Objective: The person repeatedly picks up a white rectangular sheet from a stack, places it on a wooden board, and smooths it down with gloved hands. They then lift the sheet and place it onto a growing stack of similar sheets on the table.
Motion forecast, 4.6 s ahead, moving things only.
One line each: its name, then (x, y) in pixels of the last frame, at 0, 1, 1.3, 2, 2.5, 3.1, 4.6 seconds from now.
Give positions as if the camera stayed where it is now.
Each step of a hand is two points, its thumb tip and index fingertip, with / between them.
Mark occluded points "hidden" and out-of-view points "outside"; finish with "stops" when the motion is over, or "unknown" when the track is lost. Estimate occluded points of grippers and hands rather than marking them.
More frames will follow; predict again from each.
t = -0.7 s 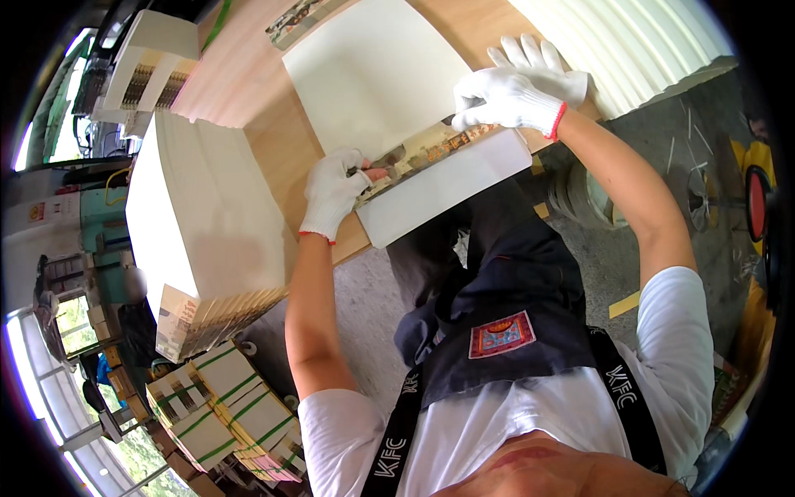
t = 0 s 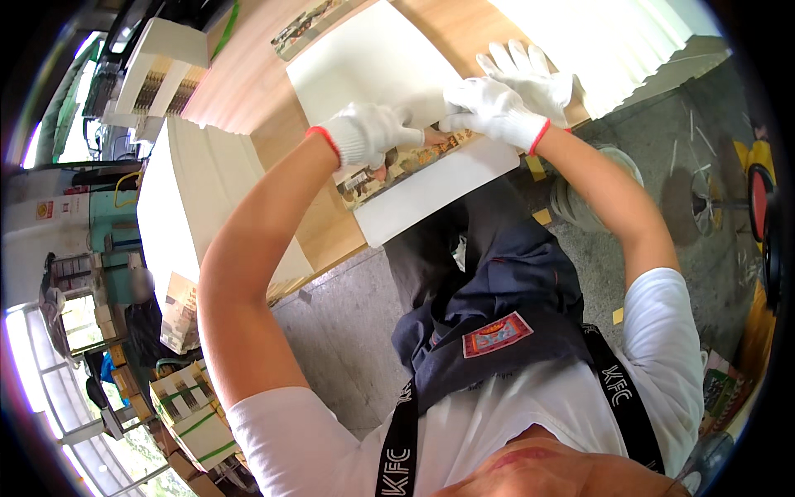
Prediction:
white sheet pad with printed strip: (376, 99) (376, 99) (376, 99) (376, 99) (376, 99) (364, 89) (155, 260)
loose white glove with red cuff: (532, 77) (374, 229) (375, 223) (494, 139) (539, 96) stops
left hand: (378, 169)/(438, 138) (436, 145)/(431, 117) (446, 136)/(423, 115) (377, 157)/(426, 133) (375, 203)/(395, 194) (329, 154)/(337, 150) (171, 323)/(172, 315)
right hand: (446, 124)/(456, 112) (377, 209)/(366, 197) (381, 204)/(370, 195) (510, 119)/(494, 106) (489, 120)/(465, 109) (422, 36)/(423, 52) (184, 186)/(212, 169)

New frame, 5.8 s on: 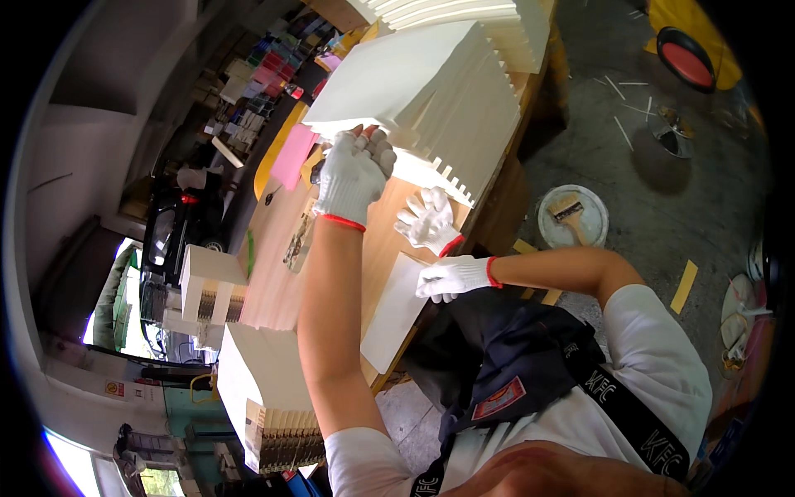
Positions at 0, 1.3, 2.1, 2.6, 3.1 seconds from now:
plain white sheet pad: (388, 77) (349, 209) (365, 281) stops
left hand: (352, 130)/(367, 128) (297, 273)/(309, 260) (359, 335)/(347, 337) (375, 349)/(357, 345) (389, 357)/(364, 348)
right hand: (420, 291)/(427, 295) (415, 173)/(401, 192) (389, 255)/(403, 234) (431, 278)/(417, 241) (434, 278)/(417, 240)

